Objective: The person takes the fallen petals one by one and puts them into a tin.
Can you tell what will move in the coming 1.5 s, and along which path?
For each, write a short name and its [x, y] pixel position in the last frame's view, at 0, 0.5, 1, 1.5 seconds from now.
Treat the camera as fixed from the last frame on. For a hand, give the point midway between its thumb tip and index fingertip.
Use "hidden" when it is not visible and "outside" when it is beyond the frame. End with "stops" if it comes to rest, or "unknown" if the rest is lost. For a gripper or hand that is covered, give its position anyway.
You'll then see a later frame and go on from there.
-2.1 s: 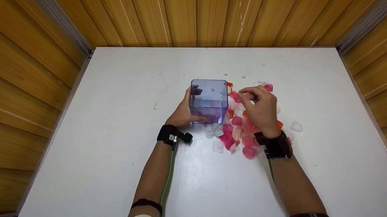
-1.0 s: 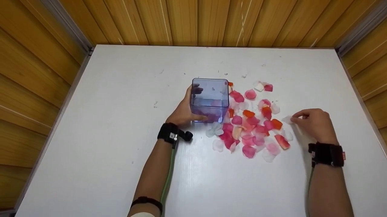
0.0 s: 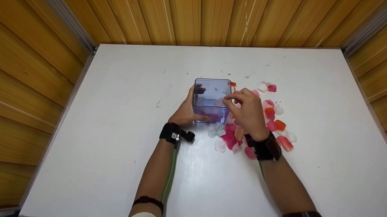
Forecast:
right hand: [228, 102] [266, 96] [287, 111] [288, 108]

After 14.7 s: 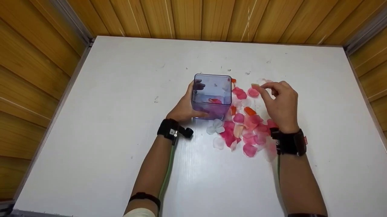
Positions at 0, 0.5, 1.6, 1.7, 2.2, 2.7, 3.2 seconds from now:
peach and coral petal: [256, 86] [219, 92] [219, 99] stops
white petal: hidden [265, 114] [265, 114] [265, 114] [265, 114] [265, 114] [249, 91]
right hand: [261, 89] [227, 94] [273, 105] [273, 108] [272, 114] [271, 116] [256, 90]

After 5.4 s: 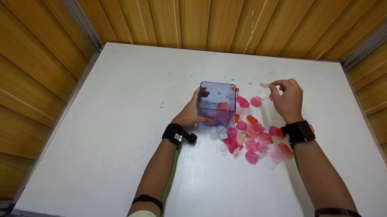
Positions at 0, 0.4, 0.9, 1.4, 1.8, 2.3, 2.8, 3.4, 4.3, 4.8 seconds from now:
pale pink petal: [264, 85] [226, 93] [211, 103] hidden hidden hidden hidden hidden hidden hidden
deep pink petal: [272, 96] [272, 96] [272, 96] [271, 96] [271, 96] [268, 86] [221, 91] [206, 103] stops
right hand: [274, 86] [237, 93] [223, 93] [272, 87] [279, 99] [275, 90] [231, 94] [234, 89] [269, 98] [270, 91]

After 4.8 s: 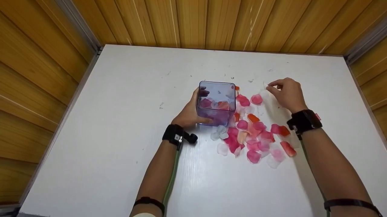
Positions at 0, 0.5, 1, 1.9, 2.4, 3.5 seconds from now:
cream white petal: [265, 86] [223, 91] [218, 104] hidden hidden hidden
thin white petal: [264, 93] hidden hidden [264, 93] [256, 82] [211, 105]
right hand: [270, 88] [231, 94] [232, 95] [271, 96] [263, 87] [241, 83]

